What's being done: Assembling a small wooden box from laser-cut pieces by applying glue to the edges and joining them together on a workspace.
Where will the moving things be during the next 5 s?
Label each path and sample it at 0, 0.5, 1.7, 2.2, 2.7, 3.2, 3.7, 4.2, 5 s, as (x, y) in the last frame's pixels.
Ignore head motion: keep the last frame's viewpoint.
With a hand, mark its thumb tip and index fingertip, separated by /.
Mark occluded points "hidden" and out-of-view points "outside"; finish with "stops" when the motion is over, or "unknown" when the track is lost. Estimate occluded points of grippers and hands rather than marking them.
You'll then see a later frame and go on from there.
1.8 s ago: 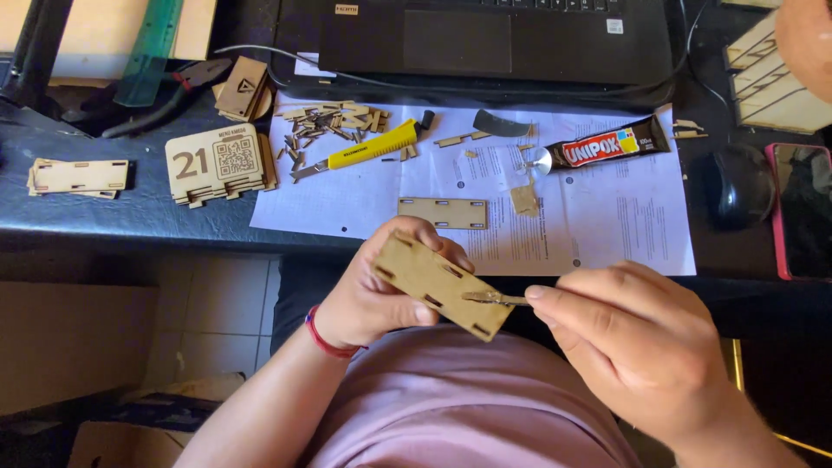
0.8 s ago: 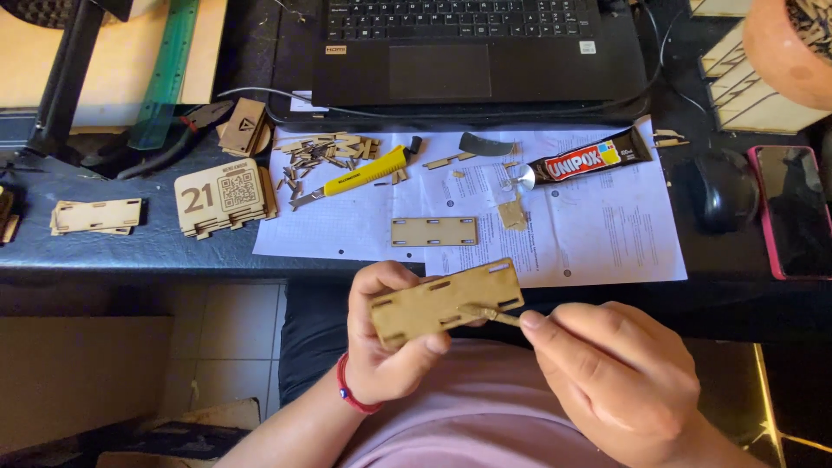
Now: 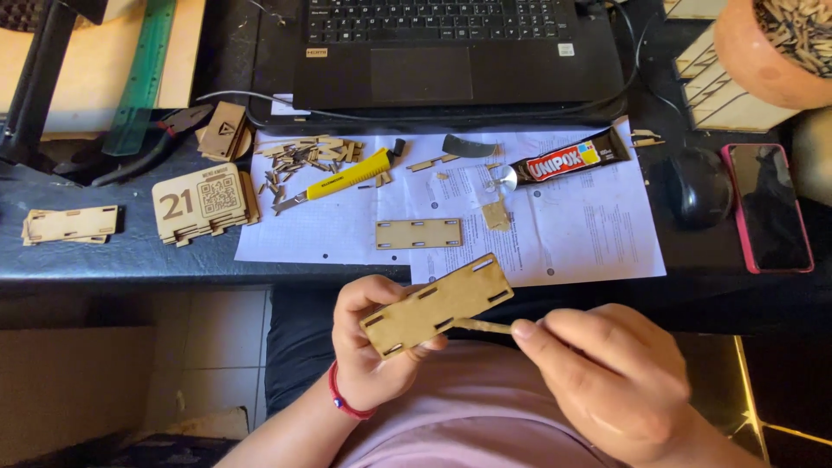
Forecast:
slotted wooden panel: (437, 306) (436, 326) (439, 350) (449, 367) (470, 399) (454, 408) (446, 421) (435, 430) (445, 377)
thin wooden glue applicator stick: (494, 328) (557, 345) (548, 336) (577, 356) (552, 334) (514, 349) (504, 311) (560, 276) (750, 342)
left hand: (436, 341)/(391, 298) (426, 364)/(396, 307) (419, 388)/(406, 318) (430, 403)/(417, 334) (435, 419)/(466, 356) (416, 419)/(479, 376) (411, 423)/(485, 406) (400, 424)/(476, 412) (418, 354)/(491, 380)
right hand: (535, 330)/(526, 323) (616, 340)/(585, 336) (583, 325)/(573, 315) (642, 351)/(604, 326) (598, 310)/(571, 310) (553, 314)/(529, 331) (498, 335)/(479, 335) (532, 300)/(540, 319) (773, 358)/(758, 345)

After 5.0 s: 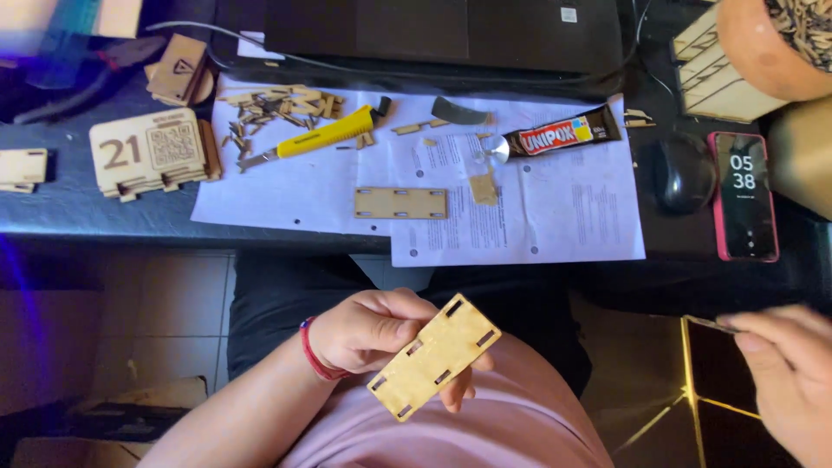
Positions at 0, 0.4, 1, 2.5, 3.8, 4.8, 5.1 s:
slotted wooden panel: (434, 358) (427, 370) (436, 355) (445, 375) (434, 294) (336, 211) (413, 198)
thin wooden glue applicator stick: (719, 326) (566, 390) (506, 363) (543, 298) (516, 330) (582, 242) (533, 207)
left hand: (407, 332)/(481, 360) (400, 346)/(477, 363) (404, 342)/(486, 327) (421, 352)/(488, 361) (402, 317)/(447, 254) (335, 240)/(328, 184) (411, 218)/(428, 174)
right hand: (739, 342)/(727, 329) (609, 366)/(586, 355) (559, 361)/(536, 355) (609, 275)/(575, 280) (596, 337)/(552, 334) (615, 253)/(607, 244) (564, 209)/(557, 205)

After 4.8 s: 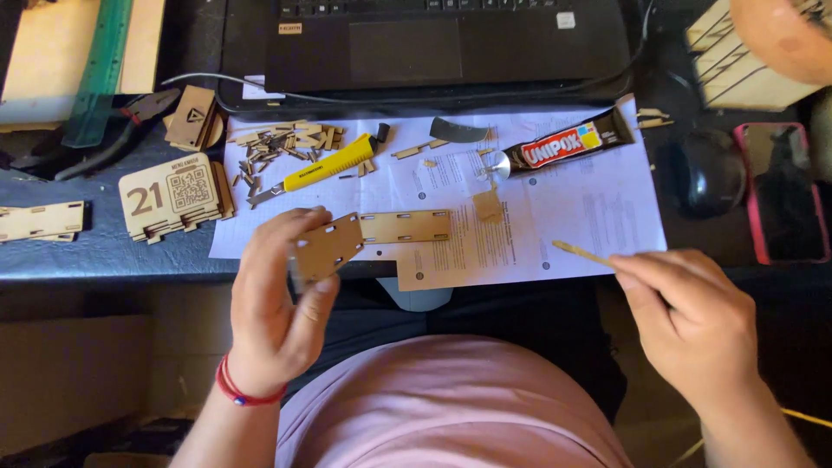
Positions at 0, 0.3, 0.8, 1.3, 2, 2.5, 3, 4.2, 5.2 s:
slotted wooden panel: (325, 250) (405, 227) (412, 216) (414, 215) (412, 214) (406, 219) (412, 237) (456, 360) (457, 467)
slotted wooden panel: (404, 227) (404, 227) hidden hidden hidden hidden (414, 233) (459, 331) (458, 439)
thin wooden glue applicator stick: (591, 256) (539, 221) (530, 221) (535, 221) (518, 202) (537, 202) stops
left hand: (325, 278)/(316, 224) (405, 247)/(418, 203) (420, 232)/(434, 196) (423, 232)/(436, 196) (422, 236)/(433, 192) (323, 218)/(319, 204) (297, 257)/(304, 260) (406, 385)/(423, 404) outside/(435, 429)
right hand: (624, 269)/(614, 261) (568, 223)/(560, 220) (563, 211)/(550, 216) (573, 211)/(558, 216) (533, 199)/(527, 199) (436, 234)/(434, 200) (426, 253)/(428, 221) (492, 350)/(481, 340) (475, 467)/(470, 420)

